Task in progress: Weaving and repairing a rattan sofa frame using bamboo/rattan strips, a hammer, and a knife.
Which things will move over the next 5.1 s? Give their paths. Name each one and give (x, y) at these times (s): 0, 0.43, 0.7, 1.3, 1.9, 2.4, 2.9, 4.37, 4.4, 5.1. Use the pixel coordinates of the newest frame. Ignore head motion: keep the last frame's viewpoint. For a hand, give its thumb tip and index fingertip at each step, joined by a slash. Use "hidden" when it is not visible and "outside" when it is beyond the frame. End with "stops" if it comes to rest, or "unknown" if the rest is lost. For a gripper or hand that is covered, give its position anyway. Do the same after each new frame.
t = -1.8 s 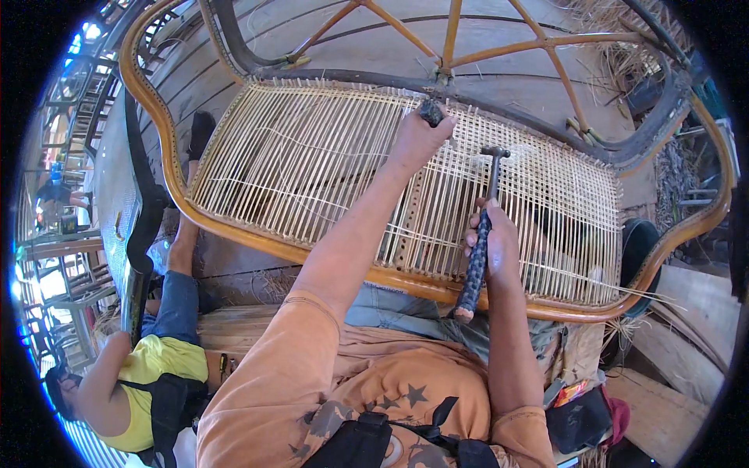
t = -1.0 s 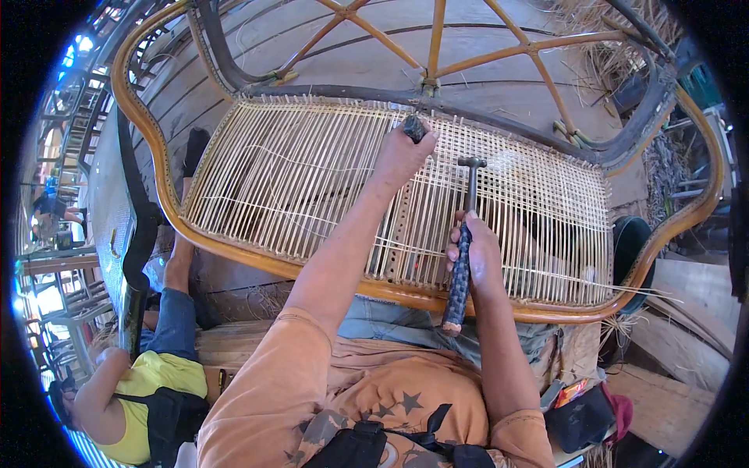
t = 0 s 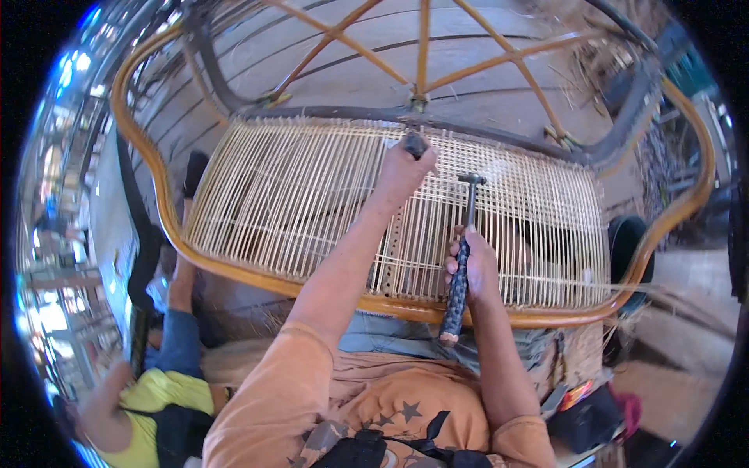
hammer with black wrapped handle: (462, 255) (454, 259) (465, 255) (451, 252) (476, 270) (463, 271) (460, 275) (475, 266) (477, 266) (484, 252)
short knife with thick dark handle: (417, 147) (428, 153) (420, 143) (424, 148) (411, 161) (415, 161) (418, 164) (432, 159) (431, 159) (433, 147)
left hand: (437, 152)/(429, 157) (443, 156)/(435, 157) (436, 146)/(430, 150) (441, 151)/(431, 152) (432, 163)/(423, 166) (437, 165)/(430, 168) (439, 167)/(429, 170) (454, 165)/(444, 166) (452, 164)/(442, 166) (450, 149)/(443, 153)
right hand: (470, 227)/(455, 232) (461, 228)/(446, 233) (475, 226)/(459, 230) (465, 219)/(447, 227) (487, 241)/(470, 245) (470, 241)/(454, 245) (467, 245)/(452, 252) (486, 236)/(466, 238) (487, 237)/(467, 239) (496, 223)/(477, 226)

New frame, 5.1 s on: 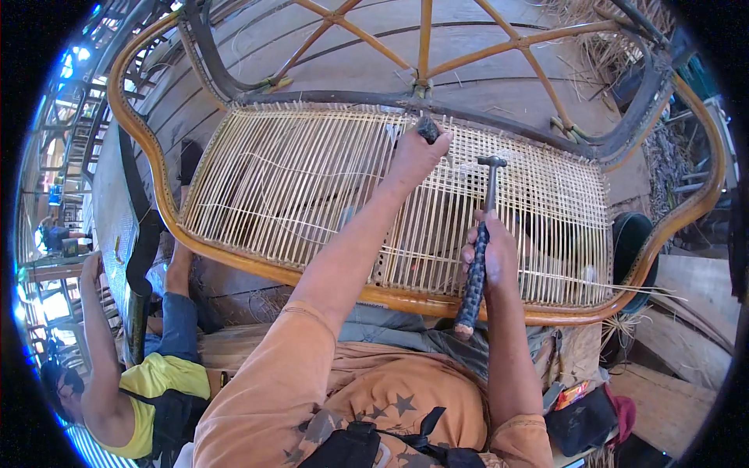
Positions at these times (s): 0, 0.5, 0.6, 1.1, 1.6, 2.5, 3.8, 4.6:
hammer with black wrapped handle: (481, 243) (465, 242) (468, 244) (476, 239) (458, 232) (457, 244) (486, 260) (485, 266)
short knife with thick dark handle: (431, 132) (437, 134) (433, 131) (426, 126) (435, 131) (424, 132) (437, 141) (436, 152)
left hand: (449, 135)/(442, 139) (456, 138)/(444, 139) (450, 133)/(440, 137) (448, 126)/(441, 135) (451, 134)/(444, 134) (443, 135)/(433, 137) (456, 146)/(445, 148) (456, 156)/(445, 158)
right hand: (494, 213)/(475, 216) (478, 210)/(460, 214) (482, 211)/(463, 216) (489, 208)/(471, 210) (473, 200)/(456, 205) (471, 209)/(451, 216) (497, 230)/(476, 232) (495, 234)/(474, 237)

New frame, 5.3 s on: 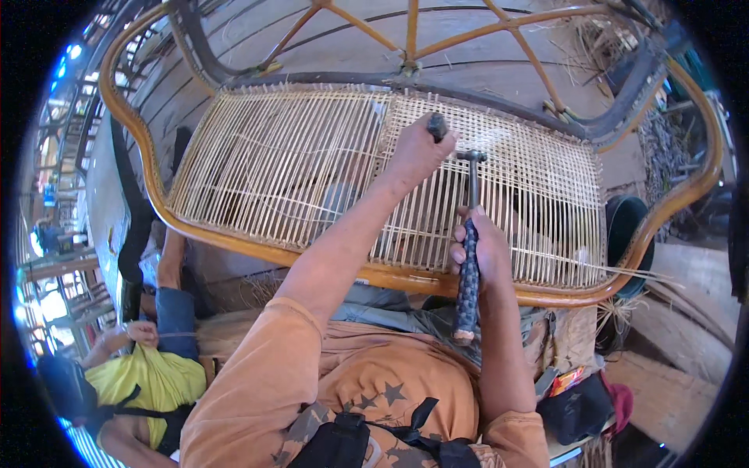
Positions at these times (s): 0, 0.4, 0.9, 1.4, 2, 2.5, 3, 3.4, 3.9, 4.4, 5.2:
hammer with black wrapped handle: (470, 243) (484, 249) (467, 243) (487, 242) (486, 245) (497, 247) (493, 250) (488, 254) (505, 254) (502, 255) (509, 252)
short knife with thick dark handle: (438, 129) (435, 131) (439, 131) (450, 129) (462, 133) (456, 127) (459, 136) (460, 135) (468, 133) (469, 137) (475, 138)
left hand: (456, 137)/(442, 137) (456, 135)/(447, 135) (456, 136)/(446, 136) (469, 138)/(453, 139) (476, 139)/(462, 138) (476, 139)/(463, 140) (481, 145)/(466, 145) (479, 145)/(467, 144) (489, 141)/(479, 141) (489, 146)/(477, 145) (494, 145)/(483, 147)
right hand: (484, 208)/(461, 214) (500, 216)/(477, 220) (478, 210)/(459, 215) (495, 211)/(475, 215) (500, 210)/(480, 214) (507, 216)/(488, 219) (505, 218)/(486, 221) (500, 221)/(480, 225) (522, 223)/(500, 223) (517, 222)/(499, 226) (525, 222)/(506, 224)

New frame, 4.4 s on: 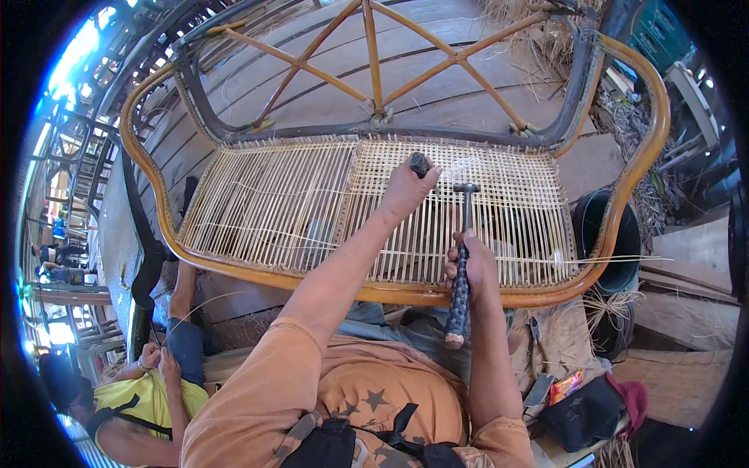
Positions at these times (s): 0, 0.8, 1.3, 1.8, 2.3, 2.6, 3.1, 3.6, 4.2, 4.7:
hammer with black wrapped handle: (461, 263) (469, 261) (469, 263) (473, 272) (500, 413) hidden hidden hidden hidden hidden
short knife with thick dark handle: (420, 166) (425, 166) (427, 167) (422, 165) (479, 301) (526, 355) (518, 233) (504, 224) (517, 224) (504, 338)
left hand: (438, 170)/(429, 172) (442, 168)/(435, 172) (446, 172)/(436, 174) (442, 167)/(436, 170) (486, 309)/(503, 287) (512, 354)/(538, 344) (474, 222)/(475, 215) (469, 209)/(471, 207) (478, 224)/(484, 215) (502, 306)/(523, 293)
right hand: (470, 231)/(455, 239) (478, 230)/(462, 236) (478, 231)/(462, 238) (483, 242)/(469, 254) (492, 412)/(499, 411) (509, 386)/(510, 379) (524, 235)/(521, 239) (502, 229)/(510, 231) (515, 228)/(521, 234) (534, 340)/(515, 338)

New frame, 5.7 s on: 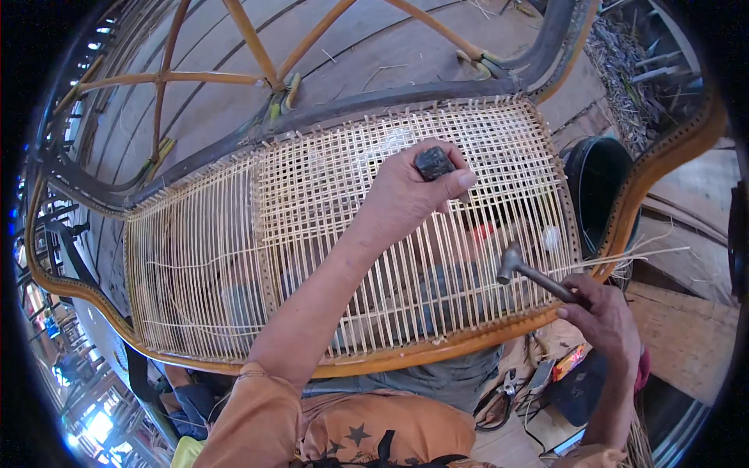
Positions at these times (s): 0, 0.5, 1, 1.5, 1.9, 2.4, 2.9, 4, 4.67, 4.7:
hammer with black wrapped handle: (570, 296) (543, 268) (554, 258) (556, 251) (556, 255) (561, 254) (567, 257) (572, 252) (523, 262) (522, 261)
short knife with thick dark handle: (440, 170) (430, 171) (446, 165) (451, 168) (456, 161) (466, 167) (473, 161) (466, 139) (389, 175) (389, 174)
left hand: (471, 175)/(463, 168) (462, 177)/(454, 173) (478, 171)/(468, 166) (482, 178)/(472, 170) (484, 164)/(476, 162) (493, 175)/(484, 168) (500, 165)/(491, 163) (492, 142)/(480, 142) (423, 175)/(413, 174) (423, 174)/(412, 173)
right hand: (561, 313)/(565, 295) (524, 277)/(530, 268) (535, 269)/(540, 257) (537, 255)/(540, 246) (538, 266)/(542, 255) (542, 264)/(544, 252) (548, 269)/(551, 255) (558, 259)/(565, 249) (511, 272)/(516, 261) (513, 272)/(515, 259)

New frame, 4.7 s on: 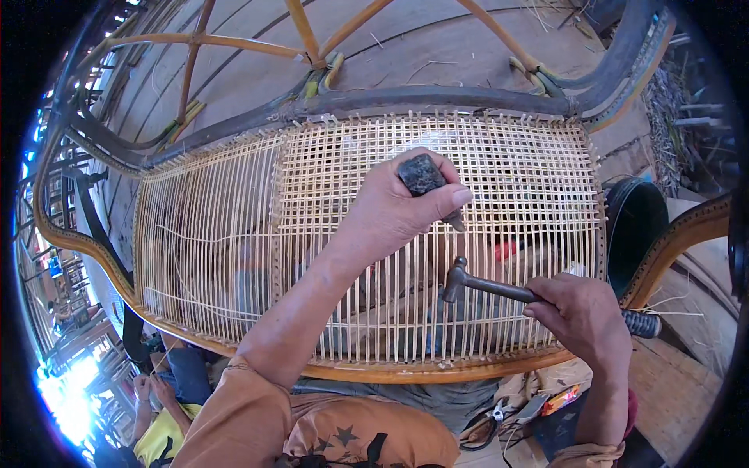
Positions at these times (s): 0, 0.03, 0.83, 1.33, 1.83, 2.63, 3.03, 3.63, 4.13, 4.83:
hammer with black wrapped handle: (548, 302) (547, 300) (530, 272) (511, 295) (489, 291) (458, 278) (437, 280) (440, 283) (463, 313) (498, 272)
short knife with thick dark handle: (429, 185) (429, 184) (412, 186) (351, 187) (353, 193) (297, 195) (290, 197) (249, 186) (309, 196) (385, 191)
left hand: (467, 193)/(455, 189) (467, 192)/(454, 187) (446, 192)/(436, 191) (382, 185)/(374, 184) (386, 199)/(379, 194) (324, 194)/(324, 192) (316, 199)/(316, 194) (275, 182)/(277, 178) (338, 202)/(340, 194) (420, 206)/(411, 197)
right hand: (534, 310)/(541, 299) (535, 310)/(540, 297) (508, 285)/(515, 274) (490, 307)/(499, 294) (470, 296)/(477, 284) (437, 287)/(446, 276) (415, 293)/(425, 282) (420, 296)/(429, 282) (441, 328)/(444, 309) (472, 288)/(477, 275)

